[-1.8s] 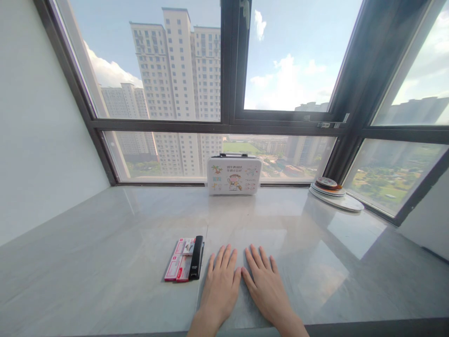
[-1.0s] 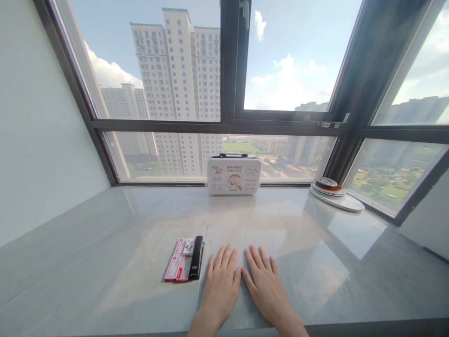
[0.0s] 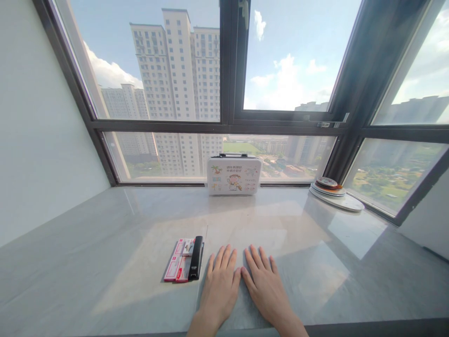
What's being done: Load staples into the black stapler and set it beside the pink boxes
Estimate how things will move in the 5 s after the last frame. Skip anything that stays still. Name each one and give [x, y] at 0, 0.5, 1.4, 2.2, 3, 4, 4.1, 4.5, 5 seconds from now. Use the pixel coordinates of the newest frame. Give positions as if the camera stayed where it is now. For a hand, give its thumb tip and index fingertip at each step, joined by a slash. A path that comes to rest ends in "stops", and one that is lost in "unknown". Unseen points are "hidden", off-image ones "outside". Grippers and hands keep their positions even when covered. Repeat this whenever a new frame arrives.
black stapler: [196, 257] [196, 257] [236, 260] [246, 251] stops
pink staple box: [183, 269] [183, 269] [183, 269] [191, 269] [249, 274] [245, 270] [245, 270] [245, 270] [241, 272]
left hand: [240, 269]/[239, 250] [240, 271]/[239, 251] [240, 281]/[241, 261] [200, 289]/[199, 267] [233, 281]/[235, 265] [233, 279]/[233, 266] stops

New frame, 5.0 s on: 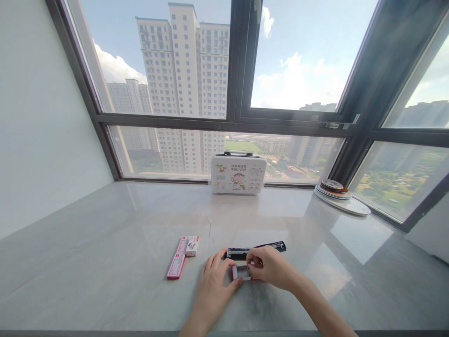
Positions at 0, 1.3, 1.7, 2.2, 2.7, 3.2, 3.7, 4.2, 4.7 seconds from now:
left hand: [238, 280]/[237, 268] [235, 263]/[233, 257] [234, 263]/[233, 257] [234, 257]/[237, 253] [235, 257]/[238, 258] [237, 258]/[239, 251] [238, 259]/[239, 256] stops
right hand: [255, 267]/[250, 268] [242, 259]/[238, 258] [239, 255]/[235, 255] [247, 247]/[250, 257] [243, 248]/[245, 257] [242, 252]/[241, 259] [243, 256]/[238, 254] [245, 258]/[239, 258] [243, 254]/[244, 262]

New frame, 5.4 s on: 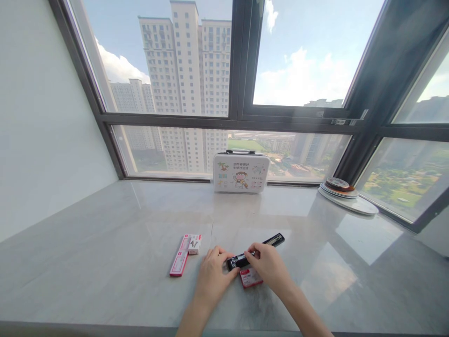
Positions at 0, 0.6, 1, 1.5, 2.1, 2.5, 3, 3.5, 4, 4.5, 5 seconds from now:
black stapler: [252, 256] [256, 255] [242, 255] [260, 255] [252, 264] stops
pink staple box: [178, 264] [178, 264] [178, 264] [178, 264] [178, 264] [181, 264] [233, 266] [310, 264] stops
pink staple box: [185, 242] [185, 242] [185, 242] [185, 242] [185, 242] [185, 242] [185, 242] [185, 242] [190, 279] [242, 272] [310, 256]
left hand: [236, 268]/[236, 257] [237, 265]/[237, 256] [236, 266]/[236, 258] [243, 290]/[270, 281] [236, 280]/[236, 251] [176, 272]/[181, 257] [234, 279]/[234, 256] [212, 247]/[217, 237] [189, 291]/[188, 278] [245, 291]/[248, 262] [199, 235]/[195, 242]
right hand: [247, 251]/[249, 258] [277, 240]/[273, 237] [243, 257]/[245, 251] [257, 249]/[259, 247] [254, 257]/[249, 250] [256, 259]/[254, 253] [255, 262]/[251, 258] [255, 263]/[251, 258] [254, 264]/[250, 260] [253, 264]/[249, 259] [250, 289]/[257, 257]

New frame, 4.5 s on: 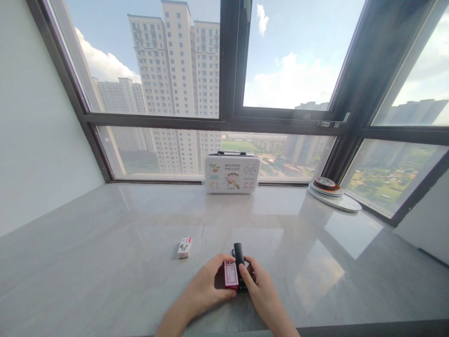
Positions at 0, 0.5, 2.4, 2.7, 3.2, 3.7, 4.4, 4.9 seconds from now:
black stapler: [240, 266] [240, 266] [303, 249] stops
pink staple box: [231, 274] [297, 255] stops
small white staple box: [184, 247] [185, 247] [286, 238] stops
left hand: [232, 294]/[236, 264] [187, 239]/[184, 247] unknown
right hand: [241, 265]/[238, 261] [239, 292]/[246, 259] [314, 274]/[316, 265] [288, 288]/[296, 298] [237, 268]/[238, 248] [238, 268]/[239, 249] unknown

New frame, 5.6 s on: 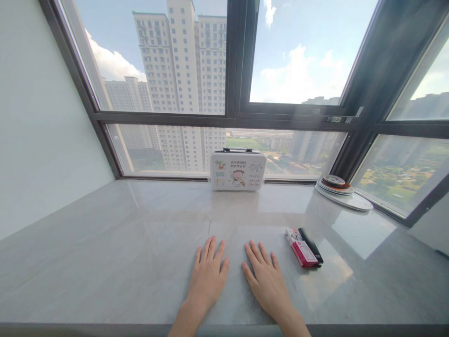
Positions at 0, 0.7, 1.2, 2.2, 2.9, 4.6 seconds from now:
black stapler: [311, 246] [311, 246] [311, 246] [311, 246] [311, 246] [251, 254]
pink staple box: [306, 264] [306, 264] [306, 264] [306, 264] [306, 264] [240, 274]
pink staple box: [304, 260] [304, 260] [304, 260] [304, 260] [304, 260] [240, 271]
pink staple box: [305, 252] [305, 252] [305, 252] [305, 252] [305, 252] [240, 259]
small white staple box: [293, 235] [293, 235] [293, 235] [293, 235] [293, 235] [240, 241]

